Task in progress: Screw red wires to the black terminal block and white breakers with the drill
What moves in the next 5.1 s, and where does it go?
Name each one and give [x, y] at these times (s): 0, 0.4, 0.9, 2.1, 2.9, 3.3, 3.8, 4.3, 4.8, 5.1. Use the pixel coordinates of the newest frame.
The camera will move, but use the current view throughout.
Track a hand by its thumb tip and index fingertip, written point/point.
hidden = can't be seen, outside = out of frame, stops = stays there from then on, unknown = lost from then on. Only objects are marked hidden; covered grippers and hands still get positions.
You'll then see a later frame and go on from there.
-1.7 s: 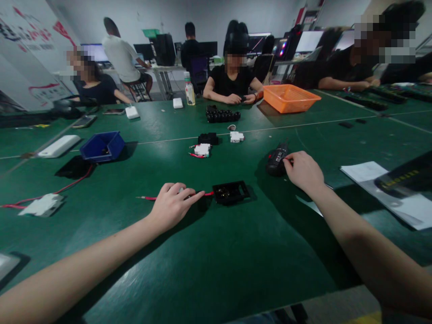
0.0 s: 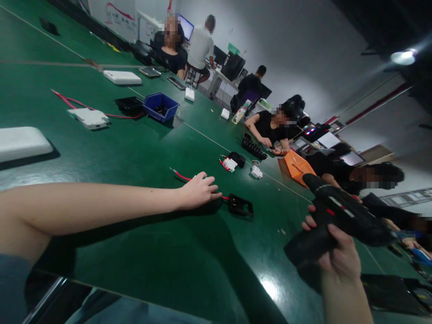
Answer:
black cordless drill: [335, 216] [323, 246] [308, 244] [304, 241] stops
right hand: [320, 219]/[315, 209] [309, 242]/[293, 243] [288, 242]/[277, 250] [285, 237]/[279, 250] [284, 236]/[278, 249] [284, 239]/[278, 252] [284, 239]/[279, 252] [284, 239]/[278, 251] [286, 240]/[275, 248] [287, 241]/[275, 248]

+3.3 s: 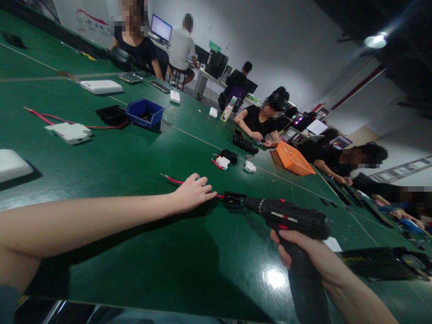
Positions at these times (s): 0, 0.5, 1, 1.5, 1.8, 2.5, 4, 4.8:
black cordless drill: [295, 229] [295, 229] [295, 229] [294, 229] [294, 230] [302, 218] [271, 212] [274, 212]
right hand: [277, 228]/[273, 241] [276, 228]/[273, 241] [276, 228]/[273, 240] [278, 228]/[270, 237] [279, 229]/[270, 238] [287, 218]/[281, 213] [272, 217]/[278, 203] [273, 225]/[278, 200]

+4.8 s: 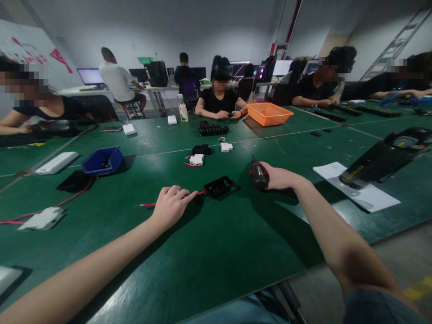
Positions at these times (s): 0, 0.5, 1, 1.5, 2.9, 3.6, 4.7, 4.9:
left hand: [187, 199]/[197, 192] [187, 199]/[198, 192] [187, 199]/[197, 192] [187, 199]/[197, 192] [188, 199]/[197, 192] [188, 199]/[197, 192] [208, 202]/[212, 187] [212, 203]/[211, 189]

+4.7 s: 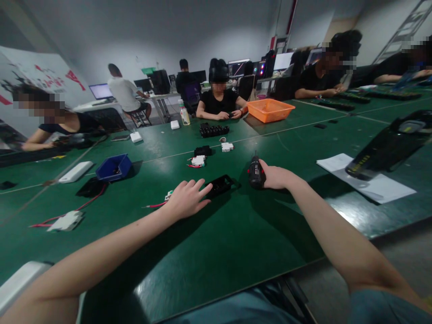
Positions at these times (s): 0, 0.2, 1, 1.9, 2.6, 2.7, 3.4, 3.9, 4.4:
left hand: [209, 200]/[212, 186] [212, 201]/[212, 188] [209, 193]/[210, 185] [226, 242]/[238, 226] stops

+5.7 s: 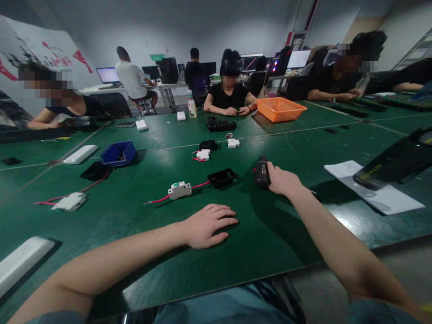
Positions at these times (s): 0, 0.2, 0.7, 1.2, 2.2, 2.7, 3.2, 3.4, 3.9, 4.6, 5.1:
black cordless drill: [263, 174] [263, 174] [264, 174] [265, 175] [264, 174] [264, 175] [257, 174] [252, 175] [251, 165] [235, 152] [235, 152]
wired black terminal block: [221, 178] [221, 178] [221, 178] [221, 178] [212, 172] [180, 167] [157, 166] [155, 166] [154, 165] [156, 161] [157, 160]
white breaker with red wires attached: [180, 190] [180, 190] [180, 190] [176, 189] [169, 188] [141, 195] [139, 208] stops
left hand: [228, 237]/[241, 223] [228, 237]/[241, 223] [222, 221]/[232, 213] [215, 192]/[217, 180] [206, 183]/[203, 176] [178, 177]/[172, 177] [154, 172]/[149, 175] [154, 172]/[148, 176] [161, 171]/[158, 159] [157, 175]/[157, 162] [155, 175]/[157, 161]
right hand: [269, 183]/[268, 164] [269, 183]/[269, 164] [270, 183]/[268, 166] [269, 183]/[267, 166] [271, 183]/[267, 166] [270, 183]/[268, 166] [265, 186]/[261, 167] [265, 187]/[260, 165] [268, 174]/[262, 163] [199, 166]/[198, 158] [203, 164]/[204, 164]

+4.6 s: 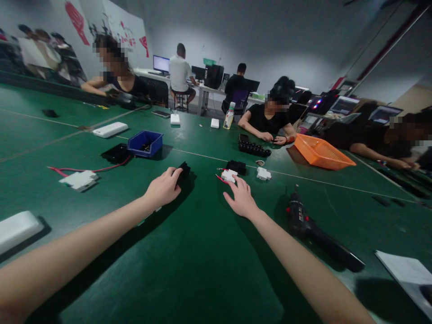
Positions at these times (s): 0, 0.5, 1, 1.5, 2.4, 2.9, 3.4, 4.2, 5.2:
short red wire: [222, 180] [227, 187] [213, 220] [214, 233] stops
white breaker: [229, 176] [229, 176] [229, 176] [229, 176] [225, 193] [225, 207] [226, 213] stops
short red wire: [222, 169] [222, 169] [222, 169] [222, 169] [222, 169] [222, 169] [224, 170] [248, 229] [248, 229]
black terminal block: [236, 167] [236, 167] [236, 167] [236, 167] [236, 167] [236, 167] [236, 167] [236, 167] [245, 194]
right hand: [225, 193]/[226, 181] [229, 191]/[231, 192] [222, 226]/[222, 224] [231, 196]/[230, 184] [225, 201]/[224, 187] [224, 212]/[221, 196] [225, 172]/[223, 169] [244, 196]/[247, 196] [246, 200]/[247, 188]

